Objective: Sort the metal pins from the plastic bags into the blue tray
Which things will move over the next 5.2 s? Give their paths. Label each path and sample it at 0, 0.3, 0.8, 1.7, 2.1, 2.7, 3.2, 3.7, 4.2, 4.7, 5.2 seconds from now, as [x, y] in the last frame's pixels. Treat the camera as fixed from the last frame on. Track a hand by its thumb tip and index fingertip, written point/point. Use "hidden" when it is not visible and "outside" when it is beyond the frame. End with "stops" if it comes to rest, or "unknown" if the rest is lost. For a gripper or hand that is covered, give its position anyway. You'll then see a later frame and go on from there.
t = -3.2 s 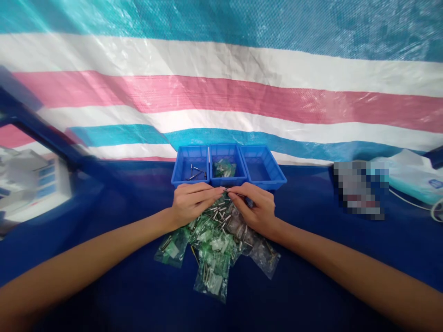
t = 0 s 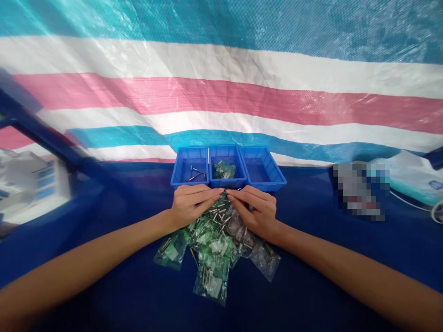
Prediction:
left hand: [219, 196]/[225, 192] [219, 196]/[224, 193] [220, 196]/[221, 196] [220, 195]/[219, 197] [220, 196]/[220, 198] [219, 196]/[222, 193] [219, 196]/[224, 192] [220, 197]/[225, 193] [219, 198]/[226, 195] [219, 198]/[222, 197] [205, 178]/[216, 179]

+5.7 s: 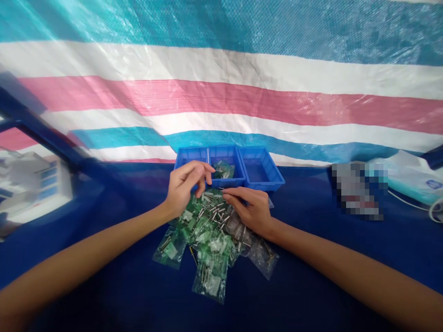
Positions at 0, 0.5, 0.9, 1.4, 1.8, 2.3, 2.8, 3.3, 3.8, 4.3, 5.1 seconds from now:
metal pin: [221, 192] [222, 192] [221, 190] [221, 189] [221, 190] [199, 163] [193, 172] stops
small green plastic bag with white label: [186, 217] [186, 217] [186, 217] [186, 217] [186, 217] [186, 217] [180, 216] [208, 193] [215, 190] [219, 188] [220, 187]
left hand: [204, 167]/[214, 172] [220, 196]/[221, 194] [220, 196]/[219, 193] [215, 191]/[215, 191] [218, 190]/[218, 190] [202, 163]/[200, 162] [186, 215]/[180, 205] [212, 199]/[196, 199] [221, 194]/[217, 183] [220, 192]/[209, 196] [218, 191]/[210, 197]
right hand: [226, 195]/[221, 195] [226, 194]/[221, 193] [224, 197]/[220, 193] [226, 194]/[221, 190] [226, 194]/[219, 193] [227, 192]/[221, 194] [228, 192]/[221, 195] [231, 191]/[222, 191] [230, 193]/[228, 193] [230, 191]/[229, 195] [230, 191]/[234, 199]

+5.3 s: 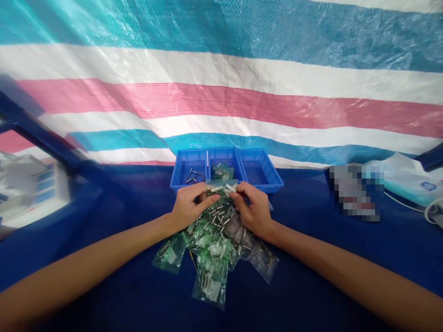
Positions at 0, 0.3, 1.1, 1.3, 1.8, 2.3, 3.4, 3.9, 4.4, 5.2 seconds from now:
left hand: [219, 195]/[208, 202] [217, 193]/[207, 200] [218, 195]/[210, 202] [217, 192]/[210, 200] [214, 191]/[205, 209] [215, 192]/[217, 187] [222, 201]/[206, 202] [216, 193]/[207, 204] [218, 198]/[207, 205] [220, 199]/[214, 200]
right hand: [232, 192]/[235, 200] [228, 196]/[234, 204] [227, 197]/[233, 205] [226, 196]/[234, 205] [228, 195]/[236, 207] [224, 197]/[235, 209] [228, 196]/[231, 204] [227, 196]/[230, 202] [229, 197]/[230, 203] [227, 198]/[238, 213]

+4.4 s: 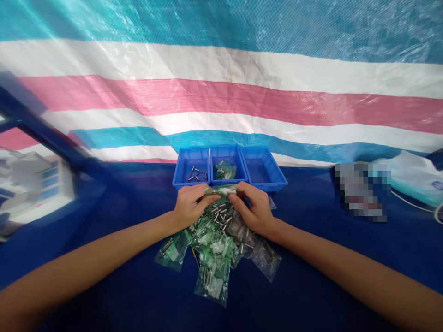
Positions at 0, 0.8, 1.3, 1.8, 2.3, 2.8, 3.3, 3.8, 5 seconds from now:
small green plastic bag with white label: [223, 190] [220, 193] [220, 194] [223, 176] [231, 162] [223, 168] stops
left hand: [221, 197]/[209, 204] [222, 199]/[216, 200] [221, 197]/[216, 199] [217, 193]/[215, 179] [217, 191]/[216, 194] [214, 191]/[214, 195] [216, 192]/[217, 191] [223, 199]/[222, 198] [220, 195]/[219, 194]
right hand: [231, 197]/[232, 203] [230, 198]/[240, 212] [229, 195]/[227, 192] [232, 185]/[232, 185] [240, 170]/[240, 171] [236, 197]/[233, 200] [229, 191]/[229, 190] [231, 195]/[228, 194] [235, 193]/[233, 195]

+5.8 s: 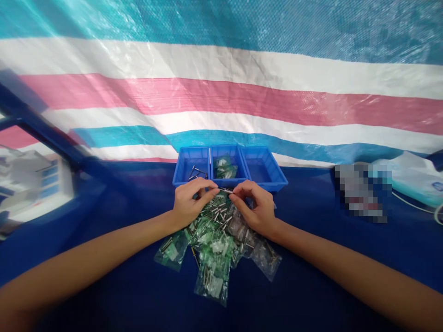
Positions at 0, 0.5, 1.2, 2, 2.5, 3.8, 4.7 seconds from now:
left hand: [219, 190]/[217, 189] [219, 190]/[217, 189] [219, 194]/[219, 192] [220, 193]/[223, 188] [223, 196]/[220, 190] [223, 202]/[217, 190] [213, 192]/[216, 189]
right hand: [232, 196]/[233, 196] [230, 196]/[233, 197] [229, 196]/[231, 198] [232, 195]/[228, 191] [235, 194]/[230, 197] [227, 202]/[220, 198] [228, 198]/[226, 203]

